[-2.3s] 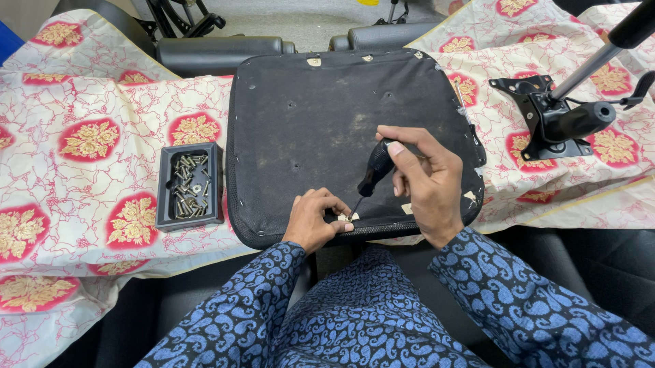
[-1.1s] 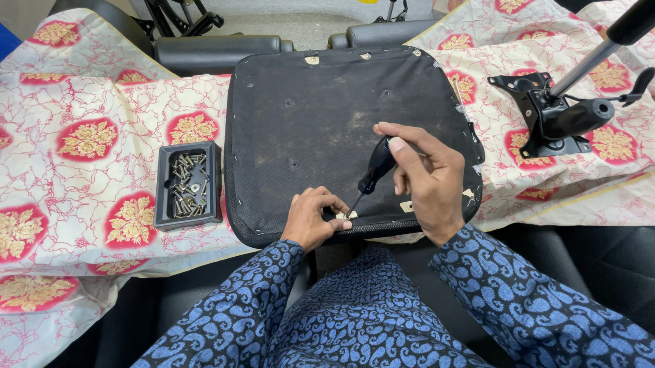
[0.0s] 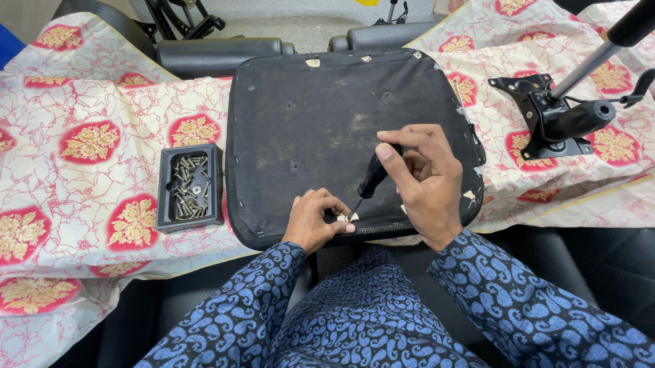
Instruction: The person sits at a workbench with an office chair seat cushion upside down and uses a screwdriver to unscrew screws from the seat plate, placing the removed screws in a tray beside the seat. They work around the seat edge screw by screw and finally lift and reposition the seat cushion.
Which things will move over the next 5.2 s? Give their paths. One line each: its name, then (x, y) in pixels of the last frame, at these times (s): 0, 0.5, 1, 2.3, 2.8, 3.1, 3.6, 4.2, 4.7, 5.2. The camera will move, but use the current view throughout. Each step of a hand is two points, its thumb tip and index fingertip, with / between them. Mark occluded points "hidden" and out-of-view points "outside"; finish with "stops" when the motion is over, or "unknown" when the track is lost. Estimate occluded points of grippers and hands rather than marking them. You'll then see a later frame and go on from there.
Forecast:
right hand: (385, 149)/(382, 133) (396, 151)/(383, 140) (395, 149)/(384, 135) (381, 148)/(379, 135) (378, 148)/(380, 133) (397, 144)/(385, 129) stops

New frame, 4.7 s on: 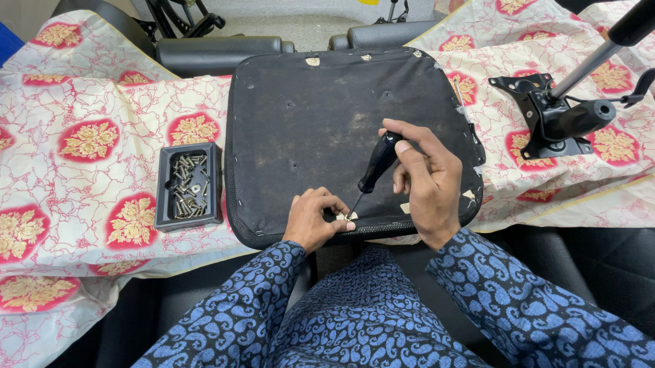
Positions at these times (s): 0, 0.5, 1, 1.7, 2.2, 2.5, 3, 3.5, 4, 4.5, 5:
black-handled screwdriver: (375, 172) (376, 174) (376, 174) (370, 180) (370, 180) (373, 177) (373, 177) (374, 182) (355, 190) stops
right hand: (399, 144)/(387, 125) (397, 144)/(389, 125) (397, 147)/(393, 122) (382, 150)/(385, 133) (381, 150)/(383, 134) (398, 147)/(390, 125) (395, 150)/(393, 126) (399, 154)/(400, 134) (367, 165)/(371, 140) (366, 162)/(370, 140) (364, 164)/(367, 144)

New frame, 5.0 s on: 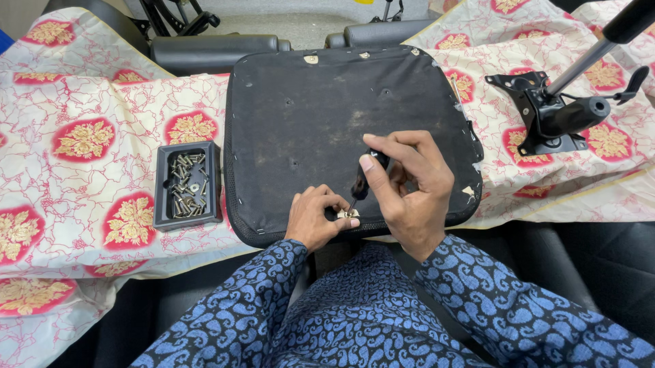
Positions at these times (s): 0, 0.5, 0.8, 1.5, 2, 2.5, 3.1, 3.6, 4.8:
black-handled screwdriver: (364, 182) (372, 177) (376, 174) (415, 142) (494, 128) (477, 134) stops
small metal screw: (348, 213) (348, 213) (348, 213) (347, 213) (347, 212) (346, 211) (341, 214) (337, 215) (184, 181)
left hand: (359, 225)/(348, 214) (359, 226)/(348, 215) (360, 225)/(348, 214) (359, 224)/(347, 214) (359, 222)/(347, 214) (358, 222)/(347, 214) (350, 216)/(338, 213) (347, 225)/(339, 213) (180, 186)/(169, 187)
right hand: (368, 158)/(371, 139) (373, 153)/(378, 131) (391, 153)/(387, 132) (459, 123)/(460, 101) (494, 163)/(501, 165) (497, 160)/(507, 159) (336, 217)/(342, 214) (342, 215)/(346, 213) (393, 158)/(397, 150)

